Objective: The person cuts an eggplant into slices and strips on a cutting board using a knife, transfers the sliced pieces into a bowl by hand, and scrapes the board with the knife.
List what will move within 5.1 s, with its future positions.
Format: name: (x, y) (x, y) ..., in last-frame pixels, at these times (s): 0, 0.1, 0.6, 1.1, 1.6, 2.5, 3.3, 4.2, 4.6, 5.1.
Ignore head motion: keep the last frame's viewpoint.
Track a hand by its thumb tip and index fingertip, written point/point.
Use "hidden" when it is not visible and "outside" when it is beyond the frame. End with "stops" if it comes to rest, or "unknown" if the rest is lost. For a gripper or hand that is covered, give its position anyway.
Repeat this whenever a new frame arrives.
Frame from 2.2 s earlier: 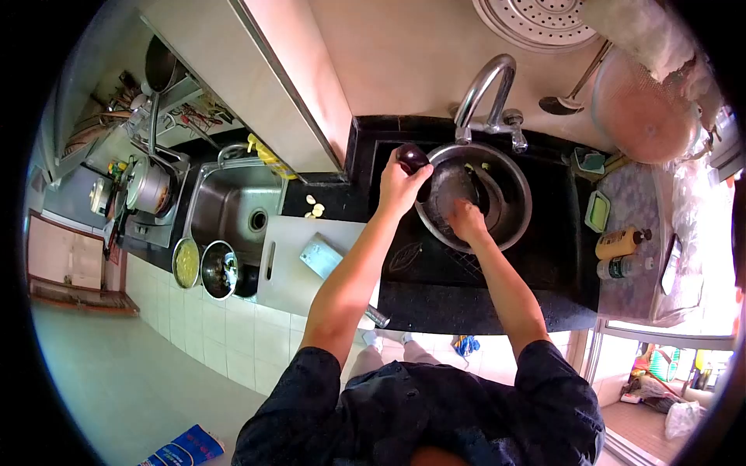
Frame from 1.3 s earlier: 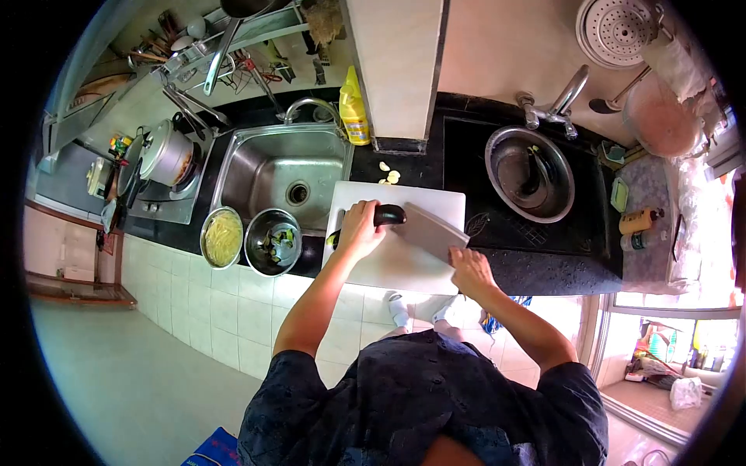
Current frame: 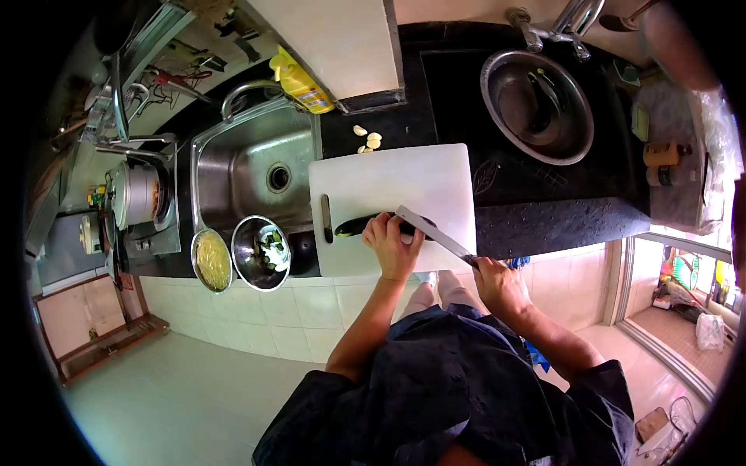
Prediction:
steel cleaver: (437, 234) (439, 234) (439, 230) (445, 232) (430, 224) (447, 240) (430, 227) (417, 220) (433, 237) (442, 246)
right hand: (477, 271)/(480, 264) (480, 272)/(483, 266) (474, 271)/(478, 263) (476, 267)/(478, 261) (453, 249)/(460, 250) (473, 265)/(479, 266) (461, 258)/(468, 260) (447, 247)/(454, 251) (464, 264)/(471, 265) (470, 272)/(477, 274)

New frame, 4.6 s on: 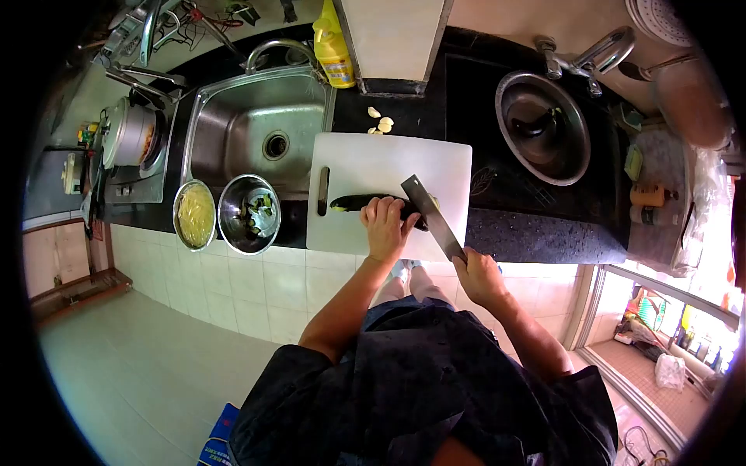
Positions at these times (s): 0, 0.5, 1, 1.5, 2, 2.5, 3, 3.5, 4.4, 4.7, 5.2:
steel cleaver: (436, 221) (440, 227) (430, 214) (421, 203) (416, 208) (428, 220) (420, 215) (409, 202) stops
left hand: (418, 214)/(402, 203) (417, 215)/(402, 204) (412, 215)/(402, 206) (413, 216)/(404, 206) (411, 220)/(401, 209) (410, 217)/(399, 206) (407, 218)/(399, 207) (408, 219)/(400, 209) (403, 217)/(391, 203) stops
right hand: (455, 256)/(460, 259) (459, 264)/(464, 268) (452, 251)/(457, 256) (440, 241)/(445, 245) (433, 243)/(439, 247) (449, 257)/(455, 263) (437, 248)/(444, 255) (425, 238)/(433, 244) (429, 241)/(437, 248) (423, 238)/(432, 243) (428, 237)/(438, 236)

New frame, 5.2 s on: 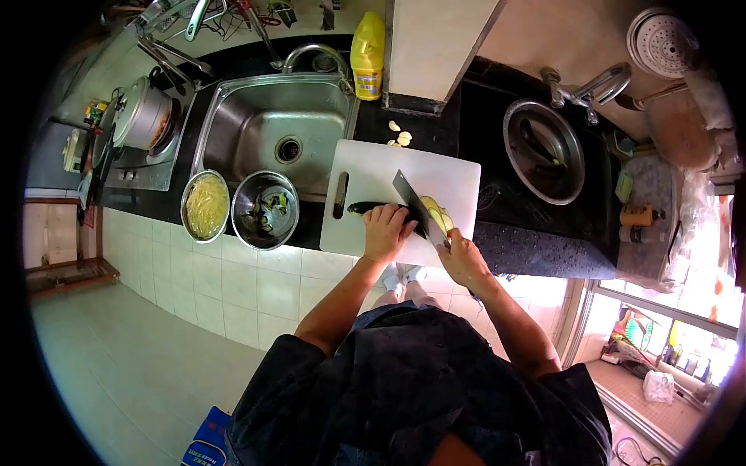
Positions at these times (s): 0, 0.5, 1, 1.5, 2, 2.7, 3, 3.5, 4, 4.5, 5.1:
steel cleaver: (422, 211) (426, 216) (429, 230) (435, 234) (436, 243) (444, 246) (494, 271) (486, 259) (479, 257) stops
stack of eggplant slices: (438, 216) (438, 216) (438, 216) (440, 225) (439, 226) (435, 225) (437, 231) (432, 228) (436, 230) (434, 233) (427, 222)
left hand: (415, 222)/(407, 211) (413, 223)/(407, 212) (420, 212)/(422, 202) (443, 199)/(437, 194) (433, 236)/(426, 232) (446, 211)/(439, 205) (444, 225)/(438, 221) (428, 230)/(429, 221) (440, 224)/(445, 221) (438, 225)/(440, 225) (423, 199)/(427, 192)
right hand: (441, 243)/(449, 243) (446, 249)/(451, 250) (443, 254)/(448, 256) (447, 260)/(451, 259) (448, 266)/(454, 259) (472, 284)/(474, 278) (511, 309)/(510, 309) (498, 298)/(498, 302) stops

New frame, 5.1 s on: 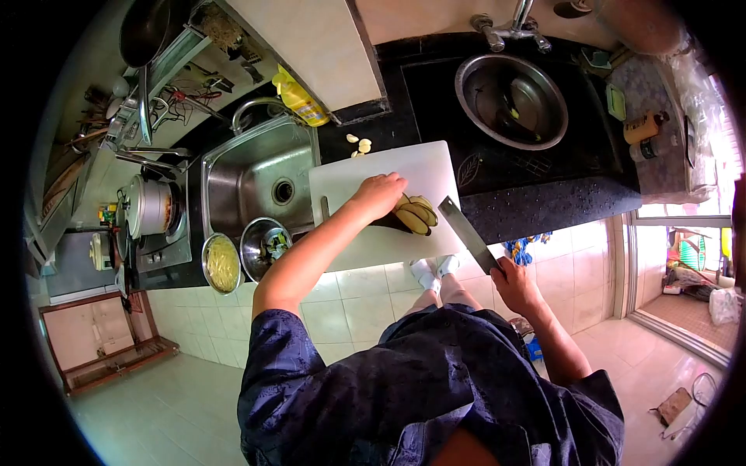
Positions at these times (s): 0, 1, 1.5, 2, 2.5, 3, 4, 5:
long purple eggplant: (375, 221) (375, 221) (375, 221) (375, 221) (375, 221) (375, 221) (375, 221) (352, 227)
steel cleaver: (470, 236) (470, 245) (471, 245) (473, 247) (464, 244) (463, 240) (447, 215) (412, 229)
left hand: (396, 195)/(400, 188) (414, 225)/(418, 215) (411, 229)/(411, 225) (403, 217)/(407, 211) (416, 218)/(423, 212) (407, 214)/(415, 199) (416, 227)/(414, 221) (393, 229)/(377, 221)
right hand: (494, 270)/(499, 271) (496, 277)/(500, 278) (496, 279)/(501, 279) (496, 279)/(501, 281) (488, 278)/(493, 280) (485, 273)/(490, 274) (480, 242)/(485, 240) (442, 256)/(447, 254)

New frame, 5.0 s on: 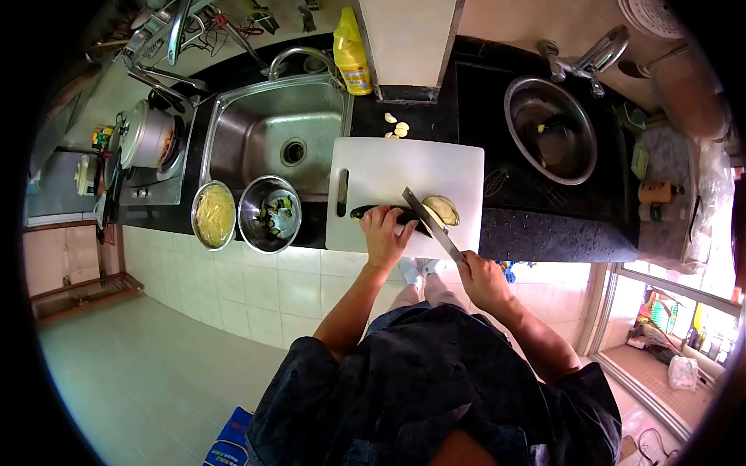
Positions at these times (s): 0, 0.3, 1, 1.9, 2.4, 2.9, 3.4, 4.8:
long purple eggplant: (388, 214) (387, 215) (382, 213) (385, 214) (382, 217) (378, 219) (377, 217) (372, 217)
steel cleaver: (436, 228) (441, 235) (418, 215) (425, 220) (410, 209) (417, 220) (412, 216) (396, 204)
left hand: (415, 222)/(400, 211) (416, 222)/(400, 211) (413, 222)/(403, 213) (413, 222)/(404, 212) (410, 226)/(402, 218) (406, 223)/(392, 214) (403, 222)/(391, 213) (395, 220)/(389, 213)
right hand: (460, 263)/(464, 262) (465, 270)/(469, 272) (440, 247)/(445, 253) (445, 254)/(451, 259) (429, 240)/(437, 245) (441, 253)/(447, 255) (433, 249)/(442, 258) (415, 237)/(426, 243)

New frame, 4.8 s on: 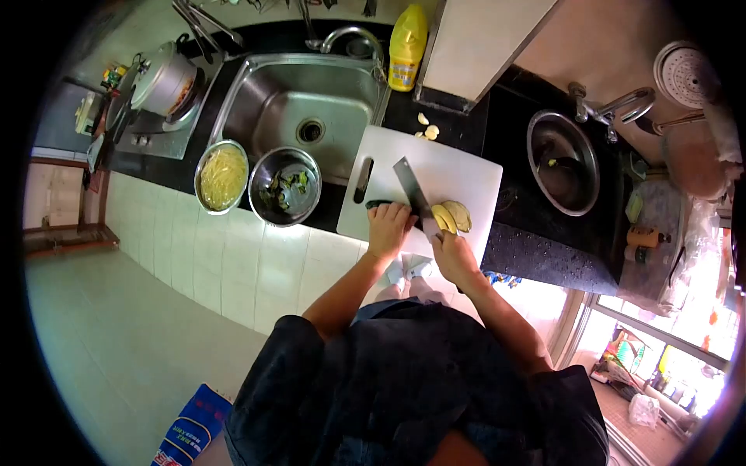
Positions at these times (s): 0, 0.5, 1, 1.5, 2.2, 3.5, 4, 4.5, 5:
steel cleaver: (418, 202) (427, 206) (429, 218) (427, 222) (424, 218) (415, 212) (413, 209) (400, 197) (397, 199)
left hand: (414, 217)/(410, 209) (409, 213)/(395, 201) (411, 216)/(394, 202) (409, 215)/(394, 201) (406, 215)/(395, 203) (401, 214)/(393, 204) (397, 213)/(391, 206) (396, 213)/(391, 207) (391, 211)/(383, 203)
right hand: (432, 237)/(439, 244) (446, 240)/(452, 240) (450, 255)/(455, 255) (444, 254)/(448, 260) (443, 255)/(449, 260) (432, 245)/(439, 255) (433, 245)/(440, 250) (419, 231)/(425, 237) (413, 230)/(423, 239)

